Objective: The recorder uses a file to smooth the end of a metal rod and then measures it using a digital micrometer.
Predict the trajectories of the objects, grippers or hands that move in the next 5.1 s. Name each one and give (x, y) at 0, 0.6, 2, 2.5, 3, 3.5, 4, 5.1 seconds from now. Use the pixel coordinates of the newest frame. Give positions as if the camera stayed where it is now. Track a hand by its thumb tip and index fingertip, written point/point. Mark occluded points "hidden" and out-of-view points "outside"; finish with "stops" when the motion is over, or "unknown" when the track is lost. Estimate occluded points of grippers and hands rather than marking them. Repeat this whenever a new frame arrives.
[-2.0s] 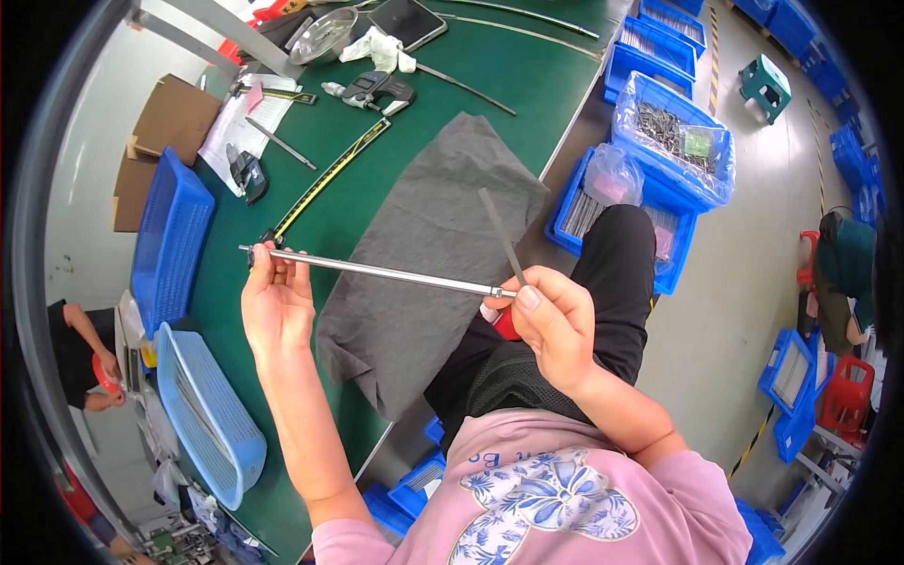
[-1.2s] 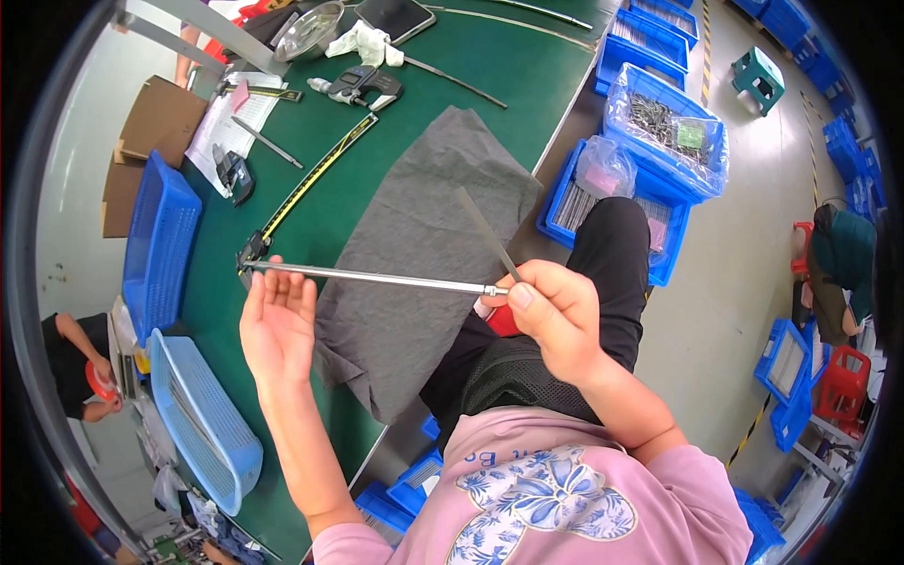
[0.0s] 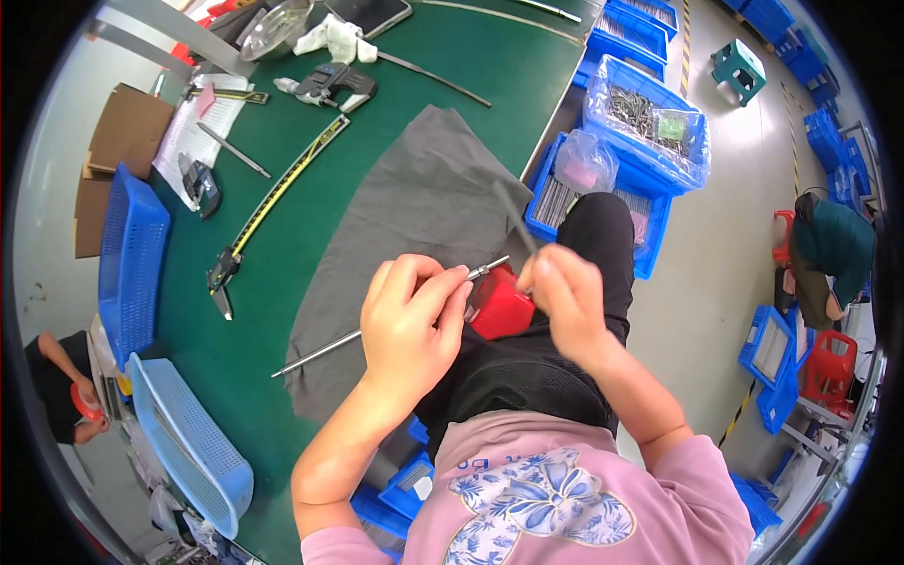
thin flat grey hand file: (524, 234) (493, 278) (481, 262) (492, 280) (495, 287) (478, 262) (515, 316) (490, 283)
right hand: (526, 270)/(516, 290) (499, 305)/(494, 321) (493, 297)/(490, 312) (496, 308)/(491, 321) (492, 309)/(488, 322) (493, 300)/(488, 316) (524, 334)/(514, 351) (502, 316)/(495, 314)

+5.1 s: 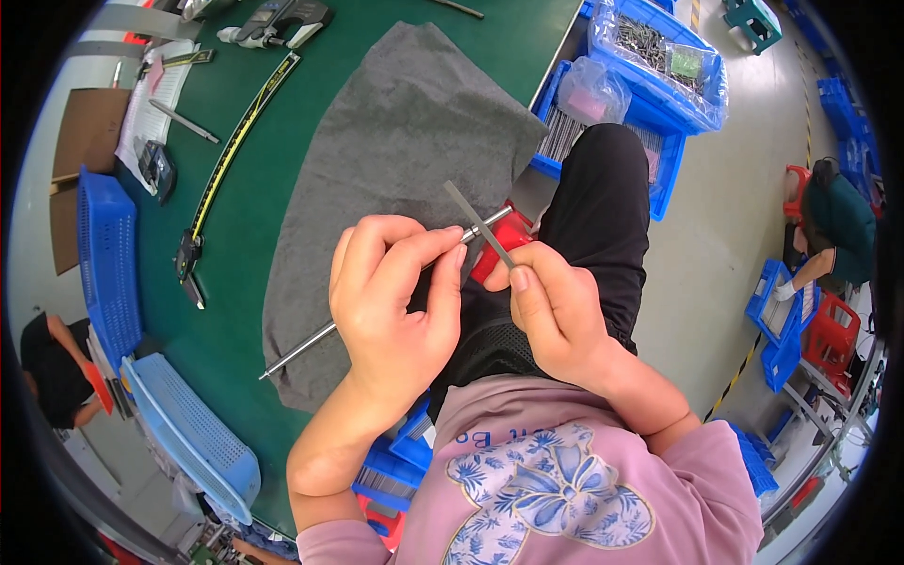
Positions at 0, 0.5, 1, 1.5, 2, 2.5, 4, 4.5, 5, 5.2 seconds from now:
long shiny metal rod: (386, 291) (386, 292) (387, 293) (388, 293) (388, 292) (359, 286) (329, 303) (354, 285) (378, 235) (383, 222)
thin flat grey hand file: (493, 242) (492, 237) (500, 254) (485, 233) (561, 261) (478, 188) hidden (378, 116) stops
digital micrometer: (273, 24) (273, 24) (273, 24) (273, 24) (273, 24) (273, 24) (316, 5) (268, 51) (513, 68) (569, 118)
dark grey cloth: (393, 189) (393, 189) (393, 189) (393, 189) (393, 189) (374, 183) (379, 211) stops
left hand: (451, 254)/(454, 241) (455, 252)/(457, 240) (452, 254)/(455, 241) (449, 254)/(451, 241) (447, 253)/(449, 240) (431, 218)/(428, 210) (304, 377)/(278, 364) (355, 328)/(348, 316) (348, 260)/(348, 249) (349, 261)/(345, 251)
right hand: (509, 281)/(500, 279) (503, 279)/(501, 275) (510, 282)/(504, 289) (507, 272)/(498, 282) (560, 292)/(549, 291) (478, 196)/(487, 180) (340, 14)/outside (232, 33)/(266, 37) (546, 43)/(462, 33) (595, 106)/(518, 67)

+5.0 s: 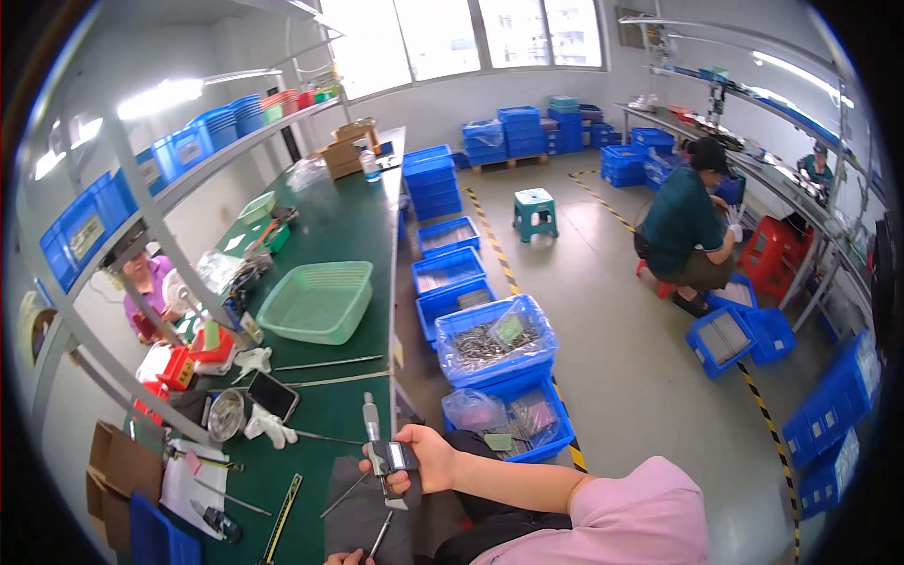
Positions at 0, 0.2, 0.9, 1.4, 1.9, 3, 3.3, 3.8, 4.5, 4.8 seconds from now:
long shiny metal rod: (376, 547) (375, 539) (368, 526) (370, 535) outside outside stops
digital micrometer: (384, 455) (418, 459) (449, 487) (447, 505) (447, 498) (433, 533) stops
left hand: (365, 562)/(363, 557) (365, 562)/(361, 558) outside/(348, 561) outside/(360, 564) outside/(412, 556) outside outside outside outside outside
right hand: (391, 436)/(359, 450) (427, 446)/(388, 451) (458, 472)/(423, 480) (453, 490)/(419, 502) (444, 441)/(430, 500) (421, 480)/(430, 550) (423, 481)/(430, 548) (423, 480)/(430, 548) (423, 483)/(430, 552) (417, 492)/(427, 555)

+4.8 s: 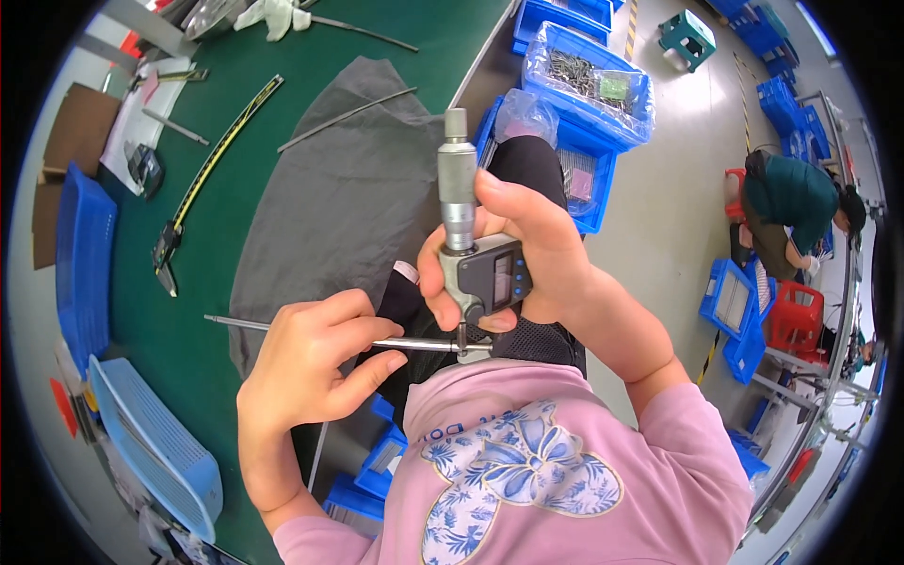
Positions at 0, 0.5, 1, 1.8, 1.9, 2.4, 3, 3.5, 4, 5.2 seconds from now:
long shiny metal rod: (349, 338) (345, 337) (344, 338) (343, 342) (343, 341) (341, 338) (330, 289) (313, 281) (314, 284) (327, 278)
thin flat grey hand file: (346, 116) (346, 116) (346, 116) (346, 116) (346, 116) (346, 116) (346, 116) (346, 116) (336, 121) (418, 218)
digital micrometer: (476, 264) (478, 269) (473, 275) (477, 268) (477, 267) (472, 264) (443, 13) outside outside outside
right hand: (483, 159)/(422, 287) (476, 158)/(416, 286) (485, 169)/(426, 288) (474, 164)/(412, 282) (475, 168)/(414, 283) (470, 162)/(405, 292) outside/(427, 11) outside (379, 116)/(380, 111) (443, 252)/(435, 268)

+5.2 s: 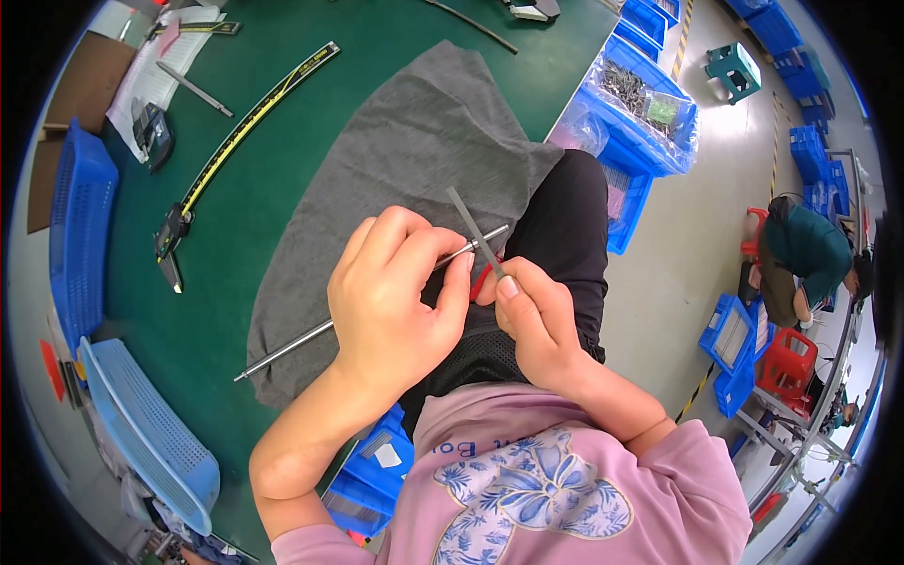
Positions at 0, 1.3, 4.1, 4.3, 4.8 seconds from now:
thin flat grey hand file: (486, 250) (487, 256) (484, 249) (477, 239) (469, 227)
right hand: (500, 284)/(486, 298) (488, 295)/(487, 304) (489, 286)/(487, 307) (487, 281)/(485, 304) (481, 269)/(478, 299)

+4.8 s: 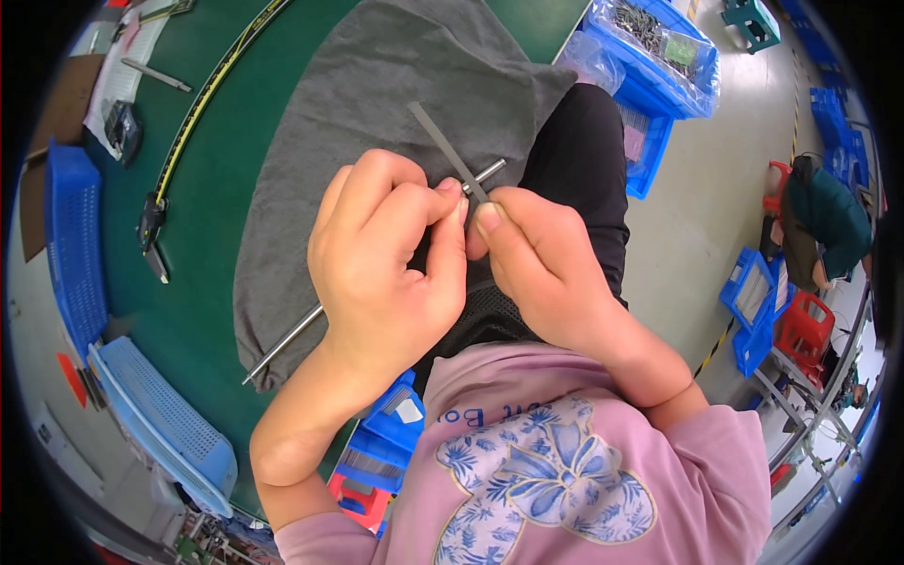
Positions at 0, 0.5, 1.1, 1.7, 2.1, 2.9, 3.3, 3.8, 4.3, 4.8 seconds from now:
thin flat grey hand file: (466, 175) (463, 174) (559, 170) (519, 205) (505, 211) (484, 196) (499, 219) (485, 204) (469, 187) (467, 187)
right hand: (485, 223)/(484, 257) (482, 221)/(483, 254) (586, 226)/(559, 172) (543, 255)/(535, 216) (530, 260)/(513, 220) (535, 261)/(499, 205) (535, 270)/(501, 216) (526, 266)/(492, 208) (519, 261)/(483, 205) (526, 255)/(490, 201)

